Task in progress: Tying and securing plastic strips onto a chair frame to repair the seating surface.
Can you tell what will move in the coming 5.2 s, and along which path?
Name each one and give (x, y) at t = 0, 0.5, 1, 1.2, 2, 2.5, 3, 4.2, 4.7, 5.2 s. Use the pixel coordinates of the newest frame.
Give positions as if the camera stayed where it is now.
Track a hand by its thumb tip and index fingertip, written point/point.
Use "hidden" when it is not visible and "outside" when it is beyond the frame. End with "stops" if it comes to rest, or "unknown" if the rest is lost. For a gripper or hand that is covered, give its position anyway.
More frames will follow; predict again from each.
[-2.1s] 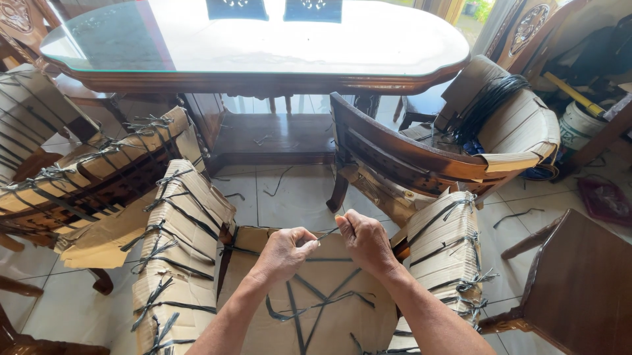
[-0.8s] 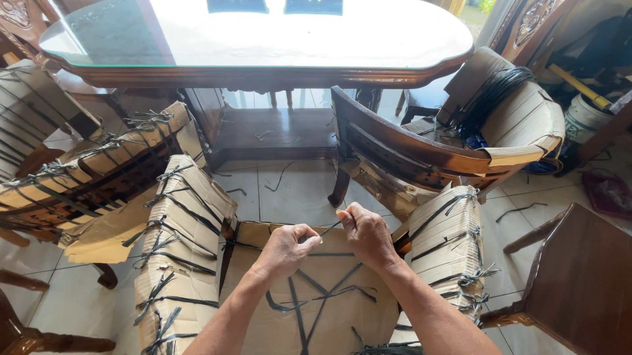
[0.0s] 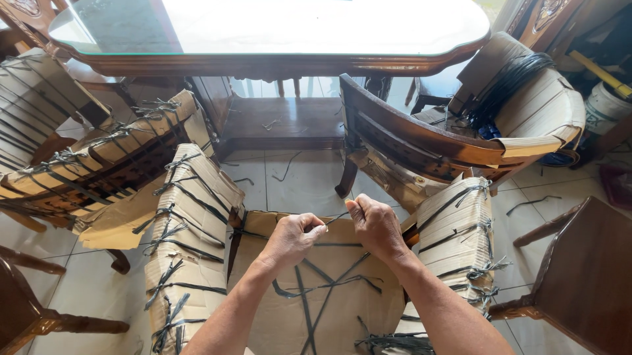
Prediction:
black plastic strip: (335, 218) (336, 218) (338, 216) (337, 216) (337, 211) (282, 292) (297, 299) (439, 253) (494, 227) (481, 199)
left hand: (322, 233)/(326, 232) (324, 232)/(327, 232) (325, 231)/(328, 231) (325, 231)/(327, 231) (324, 224)/(326, 225) (310, 232)/(311, 233) (343, 242)/(343, 243) (381, 225)/(367, 228) (484, 168)/(480, 177) (472, 209)/(477, 201)
right hand: (349, 201)/(355, 216) (350, 201)/(356, 217) (351, 200)/(356, 215) (350, 199)/(355, 214) (353, 193)/(356, 208) (342, 210)/(345, 210) (552, 230)/(539, 227) (472, 272)/(461, 264) (523, 217)/(508, 223) (498, 194)/(489, 198)

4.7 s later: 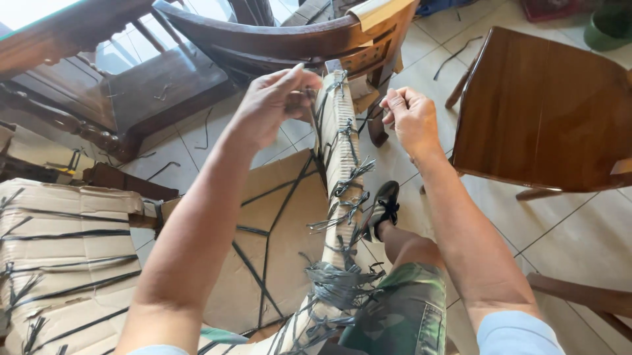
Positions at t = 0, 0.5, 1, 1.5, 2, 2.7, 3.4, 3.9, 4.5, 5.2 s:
black plastic strip: (363, 122) (338, 100) (334, 92) (341, 96) (328, 96) (330, 93) (331, 99) (329, 93) (343, 120) (340, 102)
left hand: (304, 69)/(316, 79) (342, 113)/(345, 101) (337, 110)/(338, 112) (328, 91)/(328, 100) (328, 96)/(327, 102) (327, 98)/(314, 97) (329, 115)/(326, 113) (321, 96)/(318, 100) (338, 88)/(339, 90) (341, 104)/(340, 108)
right hand: (393, 92)/(384, 106) (341, 87)/(338, 96) (336, 82)/(319, 79) (365, 88)/(365, 100) (334, 108)/(327, 90) (335, 100)/(332, 107) (335, 97)/(335, 108) (340, 94)/(340, 99) (367, 105)/(363, 120) (349, 100)/(342, 99)

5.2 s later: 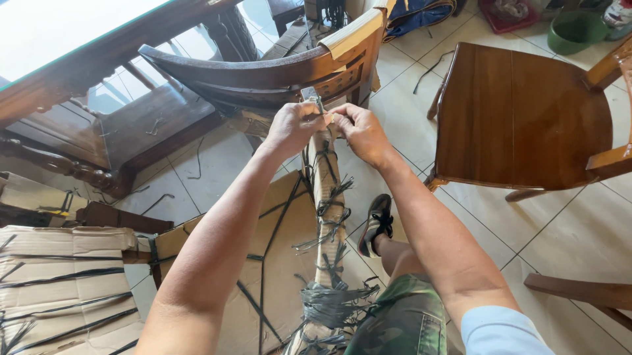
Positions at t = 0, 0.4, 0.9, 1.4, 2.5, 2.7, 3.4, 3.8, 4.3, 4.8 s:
black plastic strip: (325, 119) (327, 123) (323, 131) (326, 138) (302, 128) stops
left hand: (327, 121)/(327, 125) (325, 117)/(322, 119) (317, 128)/(316, 119) (323, 123)/(326, 121) (286, 197)/(275, 178) (264, 245)/(262, 230) (232, 263)/(226, 247) (248, 261)/(239, 245) (241, 289)/(236, 268) (242, 297)/(244, 279)
right hand: (334, 116)/(327, 116) (349, 115)/(344, 128) (337, 135)/(338, 146) (321, 122)/(313, 126) (370, 176)/(371, 175) (393, 226)/(397, 229) unknown

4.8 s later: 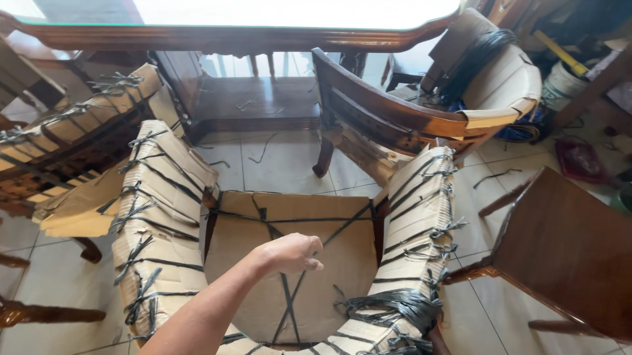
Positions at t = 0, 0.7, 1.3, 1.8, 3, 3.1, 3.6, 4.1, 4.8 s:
black plastic strip: hidden hidden hidden hidden (372, 191) (370, 188) (363, 226) (394, 235) (381, 258)
left hand: (318, 269)/(317, 257) (342, 280)/(344, 264) (378, 292)/(388, 277) (378, 288)/(385, 275) (296, 163)/(291, 176) (295, 163)/(291, 175) (341, 197)/(331, 167) (373, 236)/(375, 240) (363, 247)/(361, 255)
right hand: (421, 328)/(424, 327) (449, 306)/(447, 306) (477, 288)/(476, 292) (454, 317)/(451, 314) (479, 225)/(481, 232) (478, 219)/(480, 231) (420, 234)/(420, 235) (449, 232)/(446, 237) (393, 261)/(389, 250)

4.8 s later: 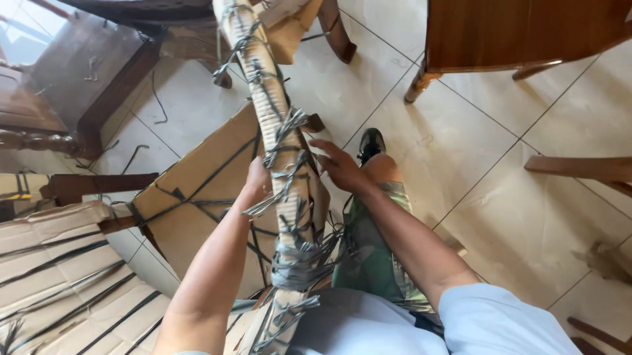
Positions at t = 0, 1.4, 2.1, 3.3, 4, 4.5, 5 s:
black plastic strip: (310, 158) (305, 110) (259, 70) (251, 87) (264, 98) (275, 88) (278, 97)
left hand: (285, 162)/(291, 169) (227, 85)/(242, 87) (271, 81)/(267, 74) (241, 65)/(252, 79) (263, 115)/(260, 106) (247, 112)/(253, 122) (247, 92)/(259, 94)
right hand: (320, 155)/(312, 144) (340, 65)/(336, 84) (258, 63)/(255, 73) (255, 97)/(252, 81) (258, 82)/(267, 88) (310, 74)/(312, 84) (313, 82)/(313, 95)

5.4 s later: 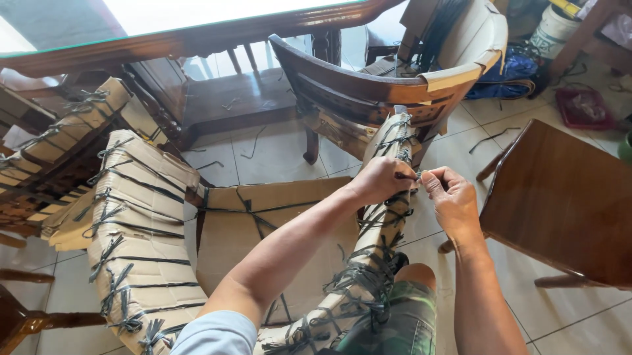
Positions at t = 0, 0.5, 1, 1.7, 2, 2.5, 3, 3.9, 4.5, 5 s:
black plastic strip: (413, 177) (409, 175) (403, 170) (401, 164) (400, 163) (401, 172) (404, 179) (410, 180) stops
bundle of black plastic strips: (363, 280) (363, 280) (363, 280) (363, 280) (363, 280) (363, 280) (363, 280) (363, 280) (373, 274) (382, 273)
left hand: (414, 187)/(415, 180) (409, 186)/(410, 181) (406, 172)/(404, 163) (404, 179)/(399, 154) (400, 181)/(397, 154) (396, 168)/(398, 155) (399, 182)/(396, 177) (384, 188)/(380, 181) (340, 266)/(367, 246) (349, 275)/(362, 255)
right hand: (425, 175)/(421, 182) (418, 174)/(411, 175) (408, 175)/(408, 178) (407, 173)/(407, 172) (404, 179)/(401, 172) (404, 175)/(402, 175) (409, 174)/(404, 179) (435, 194)/(430, 194) (389, 318)/(399, 264) (407, 304)/(393, 297)

